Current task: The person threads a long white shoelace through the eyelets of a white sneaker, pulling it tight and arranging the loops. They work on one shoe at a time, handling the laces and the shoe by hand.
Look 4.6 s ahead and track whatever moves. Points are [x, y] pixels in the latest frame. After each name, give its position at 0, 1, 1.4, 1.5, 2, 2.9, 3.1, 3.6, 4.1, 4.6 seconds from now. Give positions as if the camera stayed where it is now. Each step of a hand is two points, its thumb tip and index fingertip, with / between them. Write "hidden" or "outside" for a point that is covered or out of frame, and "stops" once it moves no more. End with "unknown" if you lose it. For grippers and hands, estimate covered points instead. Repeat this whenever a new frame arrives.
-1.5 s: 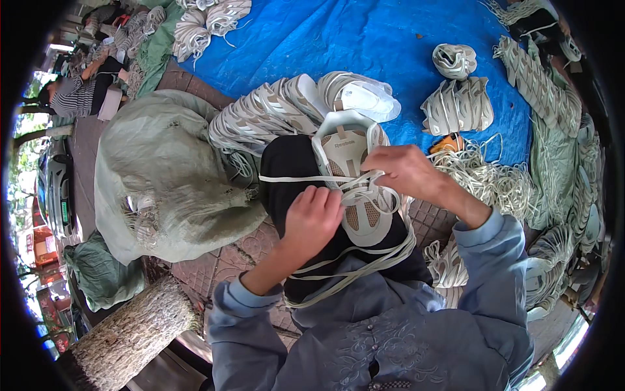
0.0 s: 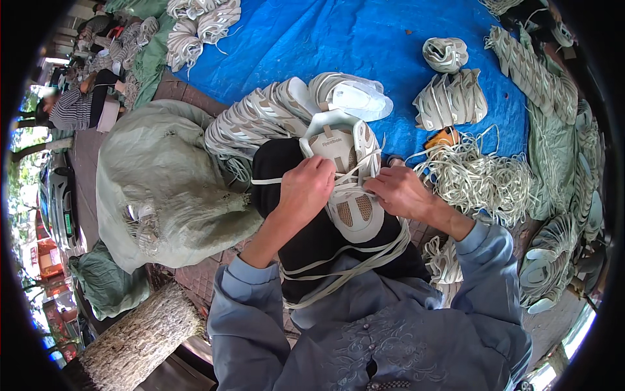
long white shoelace: [348, 180] [331, 183] [327, 186] [337, 183] [343, 179] [320, 192] [338, 183] [328, 185] [346, 186] [353, 187]
left hand: [326, 173]/[328, 172] [256, 181]/[257, 179] [213, 192]/[217, 183] [224, 184]/[227, 176] [186, 157]/[192, 146] [93, 244]/[94, 240] [193, 192]/[193, 185] [316, 183]/[316, 181] [323, 191]/[321, 185] [335, 182]/[335, 179]
right hand: [380, 193]/[370, 185] [366, 167]/[364, 157] [363, 176]/[361, 155] [373, 164]/[374, 144] [434, 118]/[426, 104] unknown

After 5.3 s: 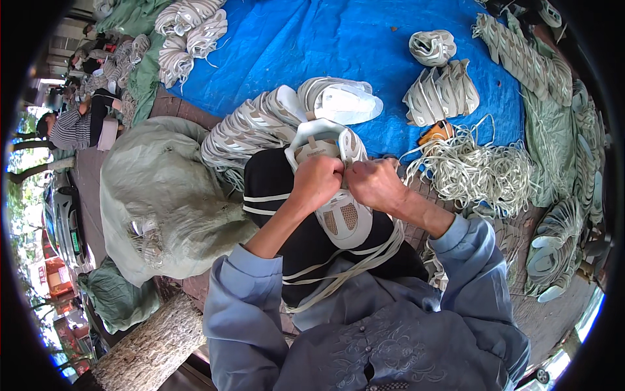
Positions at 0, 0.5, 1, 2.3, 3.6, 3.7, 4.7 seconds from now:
long white shoelace: [341, 193] [343, 190] [291, 197] [320, 183] [326, 183] [325, 183] [330, 178]
left hand: [337, 174]/[340, 175] [341, 178]/[341, 177] [257, 209]/[268, 208] [106, 217]/[106, 215] [266, 173]/[258, 178] [261, 172]/[253, 176] [280, 184]/[281, 178]
right hand: [351, 184]/[356, 182] [355, 182]/[358, 178] [322, 208]/[323, 195] [547, 81]/[541, 74] [353, 185]/[342, 177] [353, 185]/[342, 177] [370, 157]/[373, 156]

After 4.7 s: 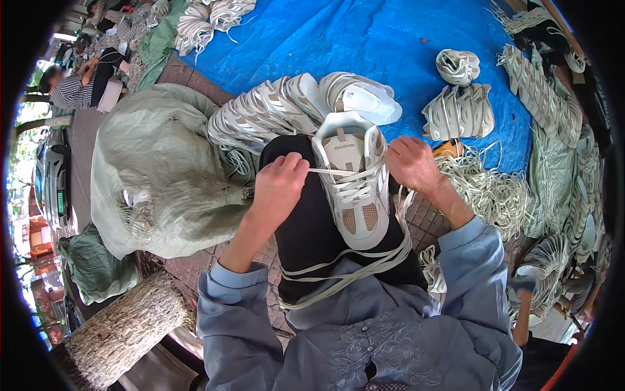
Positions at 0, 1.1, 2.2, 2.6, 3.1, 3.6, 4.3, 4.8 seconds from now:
long white shoelace: [352, 177] [351, 175] [353, 178] [348, 184] [352, 177] [336, 186] [360, 187] [363, 184]
left hand: [298, 174]/[301, 167] [192, 156]/[191, 148] [114, 227]/[116, 223] [118, 240]/[119, 238] [299, 163]/[298, 161] [323, 181]/[323, 181] [338, 181]/[335, 179] [355, 176]/[349, 177]
right hand: [393, 162]/[397, 162] [431, 141]/[423, 131] [522, 108]/[515, 102] [573, 123]/[570, 118] [420, 139]/[414, 139] [349, 187]/[342, 181] [380, 164]/[374, 153] [381, 176]/[381, 171]

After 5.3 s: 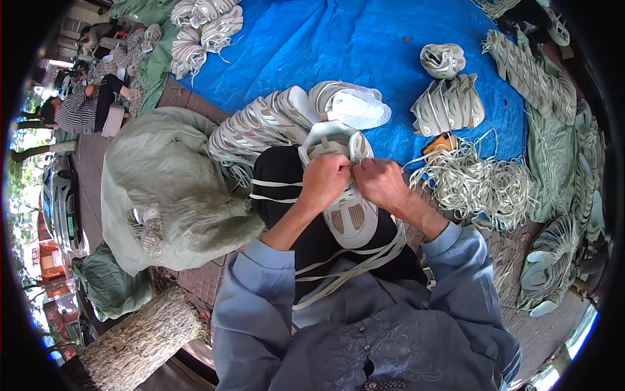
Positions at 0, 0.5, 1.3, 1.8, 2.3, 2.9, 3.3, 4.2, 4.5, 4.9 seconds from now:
long white shoelace: [347, 191] [344, 192] [325, 174] [333, 173] [340, 174] [337, 176] [338, 178] [332, 186] [331, 178] [330, 177]
left hand: [346, 168]/[348, 167] [346, 170]/[346, 171] [298, 183]/[306, 177] [153, 182]/[153, 178] [291, 184]/[292, 173] [316, 184]/[314, 178] [324, 188]/[319, 184] [314, 190]/[315, 187] [311, 187]/[311, 186] [309, 185]/[310, 179]
right hand: [359, 179]/[362, 176] [362, 173]/[364, 168] [311, 195]/[316, 188] [453, 91]/[443, 86] [505, 85]/[497, 77] [435, 109]/[430, 93] [349, 162]/[340, 157] [338, 178]/[333, 174] [348, 157]/[342, 155] [347, 147]/[339, 147]

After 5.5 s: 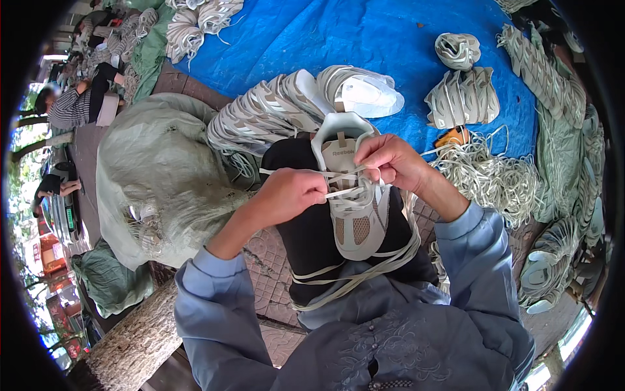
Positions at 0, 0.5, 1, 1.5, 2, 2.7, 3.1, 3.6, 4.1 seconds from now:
long white shoelace: [349, 182] [356, 170] [352, 179] [349, 176] [352, 174] [343, 182] [332, 186] [337, 195] [339, 194]
left hand: [321, 197]/[319, 195] [324, 180]/[326, 176] [333, 172]/[335, 164] [308, 166]/[307, 168] [271, 163]/[269, 160] [342, 125]/[342, 100] [237, 46]/[279, 54] [86, 156]/[91, 149] [92, 203]/[96, 196]
right hand: [366, 162]/[359, 161] [457, 112]/[456, 101] [374, 196]/[375, 185] [382, 175]/[383, 169] [398, 160]/[395, 138] [359, 66]/[345, 43] [351, 128]/[334, 85] unknown

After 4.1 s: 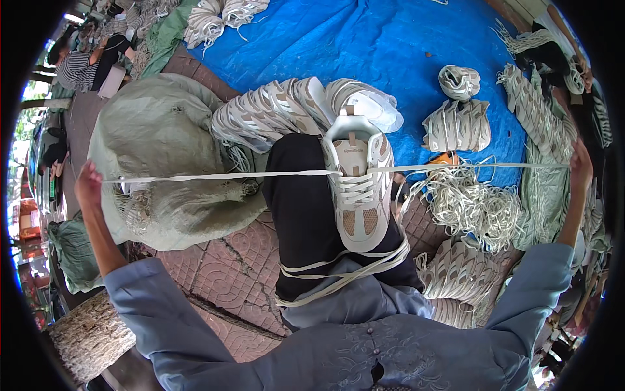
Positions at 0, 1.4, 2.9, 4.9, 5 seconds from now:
long white shoelace: [355, 178] [349, 184] [346, 188] [316, 180] [321, 183]
left hand: [84, 165]/[90, 159] [336, 170]/[338, 168] [332, 177]/[334, 175] [350, 192]/[357, 176] [360, 201]/[363, 183]
right hand: [579, 145]/[577, 135] [359, 175]/[361, 171] [352, 178]/[351, 170] [362, 170]/[359, 162] [359, 175]/[356, 165]

